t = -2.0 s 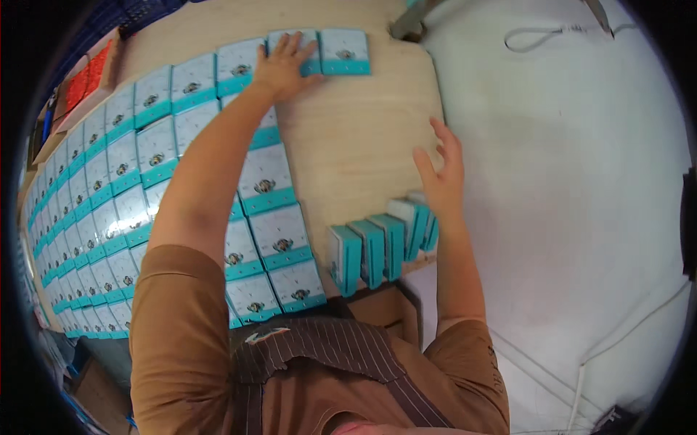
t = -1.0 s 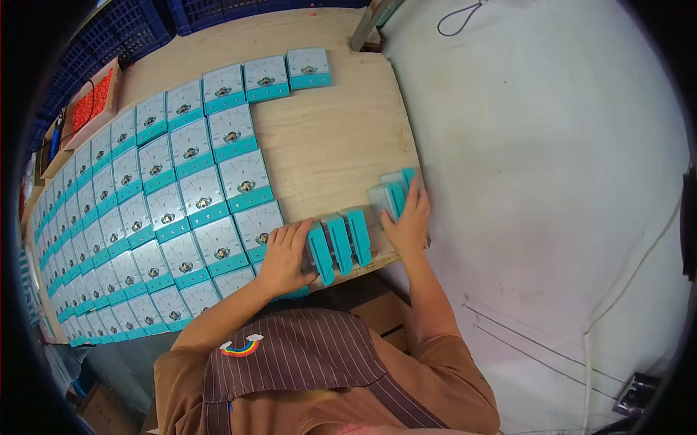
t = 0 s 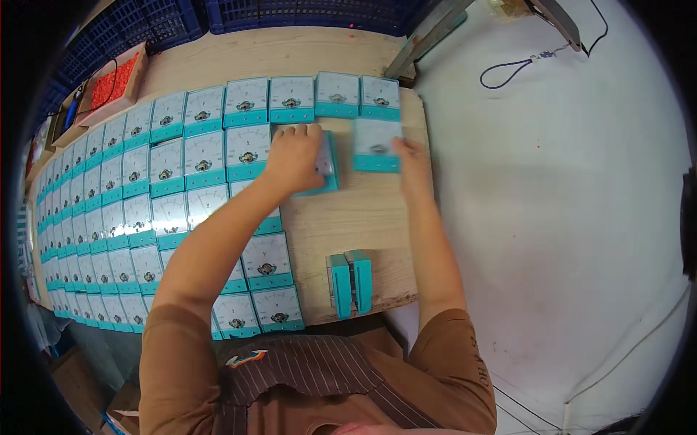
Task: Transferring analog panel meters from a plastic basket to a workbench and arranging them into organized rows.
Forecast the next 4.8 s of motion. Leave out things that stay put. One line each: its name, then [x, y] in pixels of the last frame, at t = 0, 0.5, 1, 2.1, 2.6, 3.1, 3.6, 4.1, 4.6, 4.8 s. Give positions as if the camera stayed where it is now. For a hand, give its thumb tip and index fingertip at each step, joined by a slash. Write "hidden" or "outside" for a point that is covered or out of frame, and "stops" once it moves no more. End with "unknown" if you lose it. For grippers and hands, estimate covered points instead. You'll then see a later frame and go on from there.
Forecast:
teal analog panel meter: [314, 163] [305, 152] stops
teal analog panel meter: [340, 285] [340, 285] [314, 213] hidden hidden hidden hidden hidden hidden hidden
teal analog panel meter: [359, 281] [359, 281] [393, 228] hidden hidden hidden hidden hidden hidden hidden
teal analog panel meter: [377, 145] [352, 150] stops
stack of teal panel meters: hidden hidden hidden hidden hidden outside outside outside [210, 433] [213, 433]
teal analog panel meter: hidden hidden hidden hidden [229, 428] [229, 428] [230, 423] outside [203, 427] [204, 427]
left hand: [311, 180]/[312, 135] [309, 296]/[318, 245] [311, 226]/[313, 186] [197, 360]/[180, 347] [213, 423]/[210, 423] outside outside [249, 434]/outside [213, 424]/[221, 427] [231, 432]/outside
right hand: [396, 137]/[398, 136] [380, 264]/[398, 235] [403, 228]/[424, 215] [343, 206]/[348, 193] [150, 381]/[145, 376] outside [228, 420]/[215, 417] outside/[236, 430] [215, 428]/[198, 417] [218, 428]/[194, 417]

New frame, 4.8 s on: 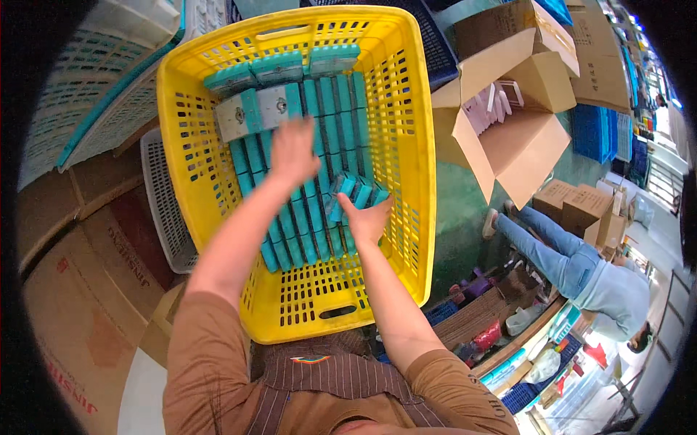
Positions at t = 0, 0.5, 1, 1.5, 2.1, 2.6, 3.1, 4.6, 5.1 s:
teal analog panel meter: [237, 116] [237, 116] [246, 114] [301, 192] [299, 204] outside outside outside outside
teal analog panel meter: [279, 105] [323, 193] [318, 198] [319, 197] [311, 201] [439, 413] outside outside outside
stack of teal panel meters: [357, 194] [362, 195] [358, 199] [353, 199] [351, 212] [451, 426] outside outside outside
teal analog panel meter: [377, 198] [379, 198] [375, 196] [374, 198] [370, 209] [451, 419] outside outside outside
left hand: [314, 164]/[311, 123] [305, 207]/[317, 165] [267, 124]/[238, 96] [307, 205]/[289, 165] [316, 221]/[282, 188] [411, 413]/[437, 417] outside outside outside
right hand: [343, 197]/[396, 198] [340, 197]/[392, 194] [330, 209]/[394, 193] [332, 209]/[393, 192] [342, 219]/[382, 202] [419, 421]/[451, 418] outside outside outside

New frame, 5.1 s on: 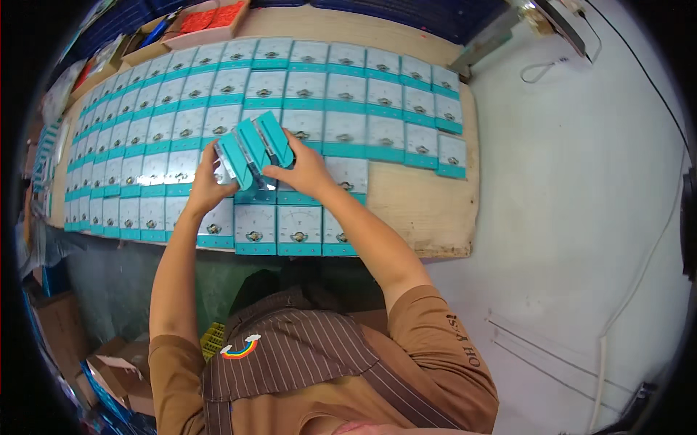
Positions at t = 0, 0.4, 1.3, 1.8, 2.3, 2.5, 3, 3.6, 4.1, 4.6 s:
teal analog panel meter: [233, 162] [398, 184] [387, 201] [385, 188] hidden hidden hidden hidden hidden hidden
teal analog panel meter: [254, 148] [416, 186] [423, 208] [424, 195] hidden hidden hidden hidden hidden hidden
stack of teal panel meters: [274, 139] [438, 189] [453, 212] [456, 196] hidden hidden hidden hidden hidden hidden
teal analog panel meter: [240, 430] [240, 430] [240, 430] [240, 430] [240, 430] [240, 430] [240, 430] [240, 430] [243, 425] [236, 411]
teal analog panel meter: [206, 415] [206, 415] [206, 415] [206, 415] [206, 415] [206, 415] [206, 415] [206, 415] [206, 414] [191, 403]
left hand: [240, 182]/[226, 138] [387, 197]/[401, 152] [382, 208]/[402, 176] [400, 221]/[427, 203] [313, 251]/[315, 216] [221, 287]/[207, 273] [218, 390]/[217, 389] [234, 422]/[231, 429] [229, 417]/[229, 424] [228, 422]/[233, 423]
right hand: [271, 171]/[285, 130] [428, 201]/[427, 192] [466, 222]/[468, 219] [451, 200]/[468, 192] [425, 196]/[449, 179] [423, 161]/[442, 150] [158, 265]/[153, 260] [191, 403]/[189, 403] [201, 412]/[201, 414] [186, 403]/[184, 396]

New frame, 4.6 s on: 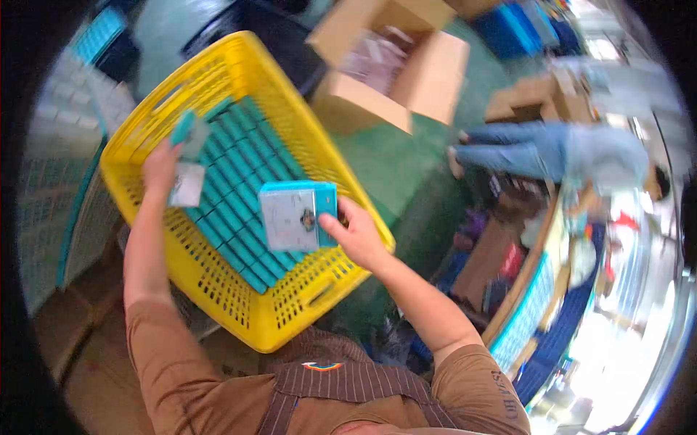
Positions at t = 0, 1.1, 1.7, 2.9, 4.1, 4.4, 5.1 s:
teal analog panel meter: [186, 185] outside outside outside hidden hidden hidden
teal analog panel meter: [191, 135] outside outside outside hidden hidden hidden
teal analog panel meter: [298, 215] outside outside outside hidden hidden hidden
blue electric screwdriver: [529, 351] [529, 351] [529, 351] [529, 351] [529, 351] [522, 345] [509, 388]
left hand: [173, 151]/[164, 151] outside outside outside [519, 356]/[521, 352] [520, 343]/[526, 342] [510, 390]/[511, 393]
right hand: [315, 222]/[320, 214] outside outside outside [447, 397]/[454, 401] [448, 398]/[452, 401] [496, 389]/[501, 393]

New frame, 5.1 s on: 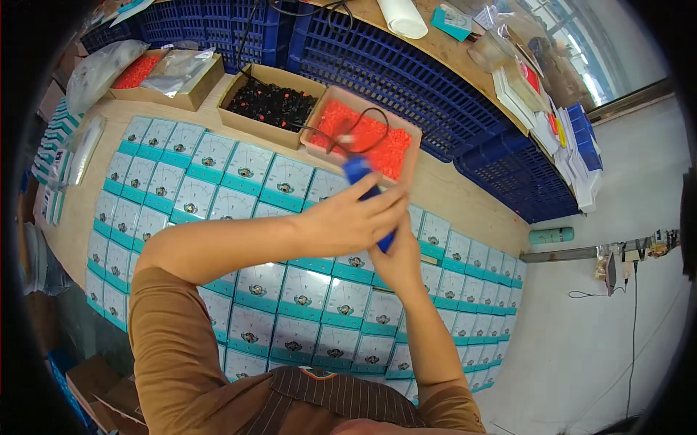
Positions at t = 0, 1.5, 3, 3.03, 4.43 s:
blue electric screwdriver: [370, 202] [502, 361] [489, 353] [488, 354] [518, 354]
handful of small black caps: hidden hidden [349, 181] [344, 197] [443, 354]
left hand: [369, 222]/[385, 207] [370, 122]/[366, 117] [358, 164]/[364, 172] [354, 180]/[361, 188] [452, 341]/[454, 342]
right hand: [369, 242]/[392, 208] [502, 359]/[503, 349] [484, 354]/[487, 343] [482, 355]/[486, 342] [530, 346]/[522, 342]

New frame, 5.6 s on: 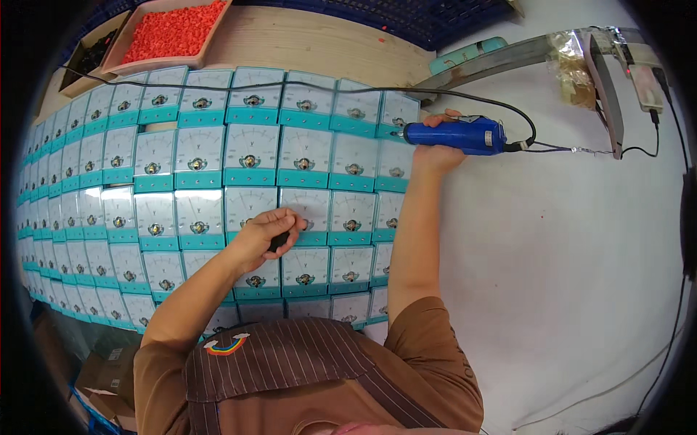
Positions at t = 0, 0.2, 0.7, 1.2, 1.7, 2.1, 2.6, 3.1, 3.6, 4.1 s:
blue electric screwdriver: [453, 135] [449, 132] [442, 127] [423, 177] [423, 136] [404, 115] [414, 141] [364, 105] [330, 99] [334, 122]
handful of small black caps: [279, 240] [281, 238] [283, 230] [296, 198] [284, 197] [276, 205] [279, 185] [259, 184] [255, 189] [244, 178]
left hand: [292, 215]/[300, 228] [294, 214]/[297, 230] [296, 209]/[304, 221] [301, 173]/[309, 179] [291, 175]/[300, 181] [287, 182]/[295, 189] [283, 160]/[291, 166] [263, 159]/[273, 163] [260, 164]/[271, 168] [246, 148]/[256, 152]
right hand: [477, 133]/[451, 111] [473, 128]/[446, 109] [460, 120]/[437, 108] [455, 162]/[434, 149] [444, 128]/[416, 105] [425, 108]/[393, 93] [451, 129]/[419, 112] [394, 92]/[354, 74] [355, 79]/[316, 75] [363, 95]/[322, 85]

